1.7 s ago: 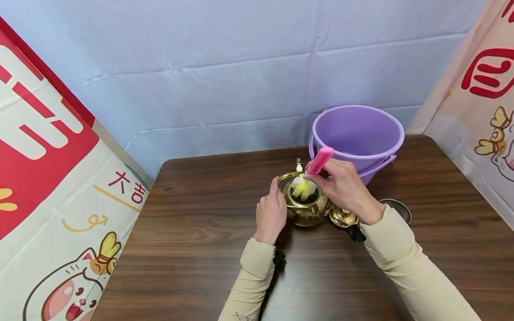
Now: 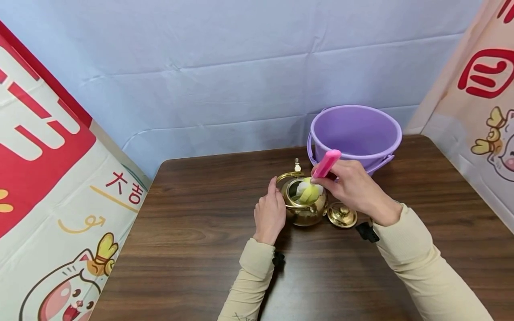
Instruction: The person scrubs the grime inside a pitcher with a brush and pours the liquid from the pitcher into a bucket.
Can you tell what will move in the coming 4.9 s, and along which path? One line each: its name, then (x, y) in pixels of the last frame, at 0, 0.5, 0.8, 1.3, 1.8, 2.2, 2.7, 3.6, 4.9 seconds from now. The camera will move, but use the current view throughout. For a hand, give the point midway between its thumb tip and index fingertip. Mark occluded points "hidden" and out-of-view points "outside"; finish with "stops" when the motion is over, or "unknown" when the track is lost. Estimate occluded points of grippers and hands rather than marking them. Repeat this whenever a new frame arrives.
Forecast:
pink-handled yellow sponge brush: (317, 177) (310, 170) (305, 172) (306, 175) (315, 173) (316, 169) (310, 163) (308, 170) (330, 166)
right hand: (319, 179) (311, 174) (307, 177) (308, 181) (316, 179) (316, 174) (310, 169) (309, 178) (329, 172)

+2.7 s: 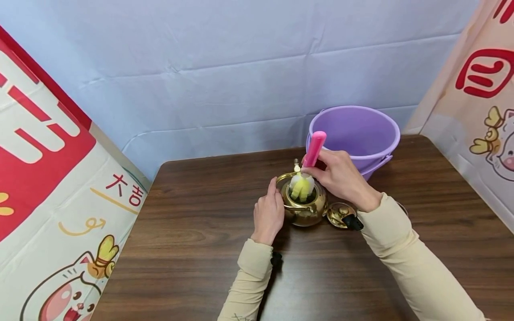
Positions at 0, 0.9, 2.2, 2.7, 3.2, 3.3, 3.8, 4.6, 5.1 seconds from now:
pink-handled yellow sponge brush: (308, 164) (308, 171) (331, 168) (350, 190) (401, 213) (418, 223) (494, 274) (505, 276) (478, 279)
right hand: (309, 170) (307, 178) (328, 172) (342, 193) (377, 207) (388, 215) (459, 255) (481, 262) (462, 277)

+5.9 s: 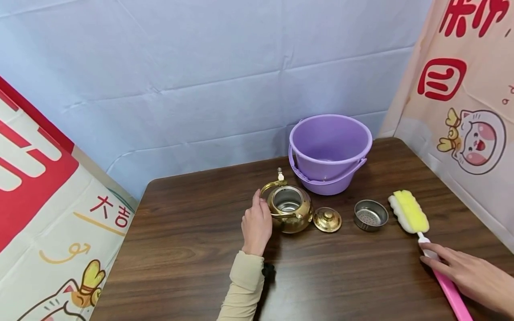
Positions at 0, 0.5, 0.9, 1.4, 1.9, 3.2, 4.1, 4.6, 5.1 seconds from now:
gold metal pitcher: (289, 210) (289, 210) (289, 210) (289, 210) (289, 210) (282, 211) (280, 212) (279, 211) (275, 211)
left hand: (267, 194) (267, 193) (267, 194) (267, 195) (268, 195) (268, 200) (268, 205) (266, 206) (260, 199)
right hand: (436, 269) (436, 261) (394, 228) (324, 192) (299, 185) (291, 188) (289, 192) stops

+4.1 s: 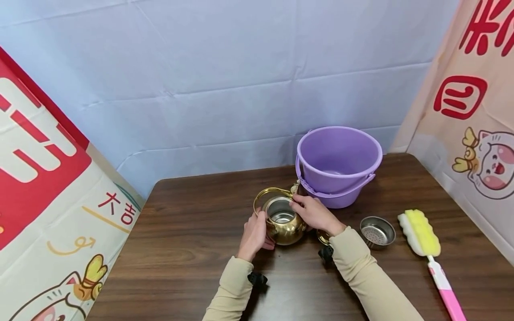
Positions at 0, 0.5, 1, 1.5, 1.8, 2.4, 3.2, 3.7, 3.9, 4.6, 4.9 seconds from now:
gold metal pitcher: (284, 221) (283, 220) (278, 220) (272, 212) (270, 205) (280, 183) (302, 160) (319, 147) (324, 145) (337, 138) (339, 138)
left hand: (272, 213) (270, 214) (265, 207) (258, 200) (256, 190) (267, 174) (290, 151) (305, 142) (311, 139) (318, 131) (322, 132)
right hand: (294, 201) (294, 204) (292, 204) (286, 196) (286, 189) (297, 168) (326, 145) (342, 133) (348, 129) (362, 125) (365, 127)

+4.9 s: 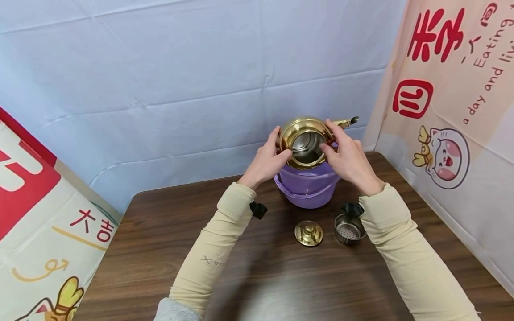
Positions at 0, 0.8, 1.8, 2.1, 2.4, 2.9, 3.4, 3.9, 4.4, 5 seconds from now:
gold metal pitcher: (305, 143) (306, 144) (308, 140) (309, 138) (309, 138) (310, 137) (311, 135) stops
right hand: (329, 131) (330, 138) (334, 137) (337, 137) (338, 138) (340, 137) stops

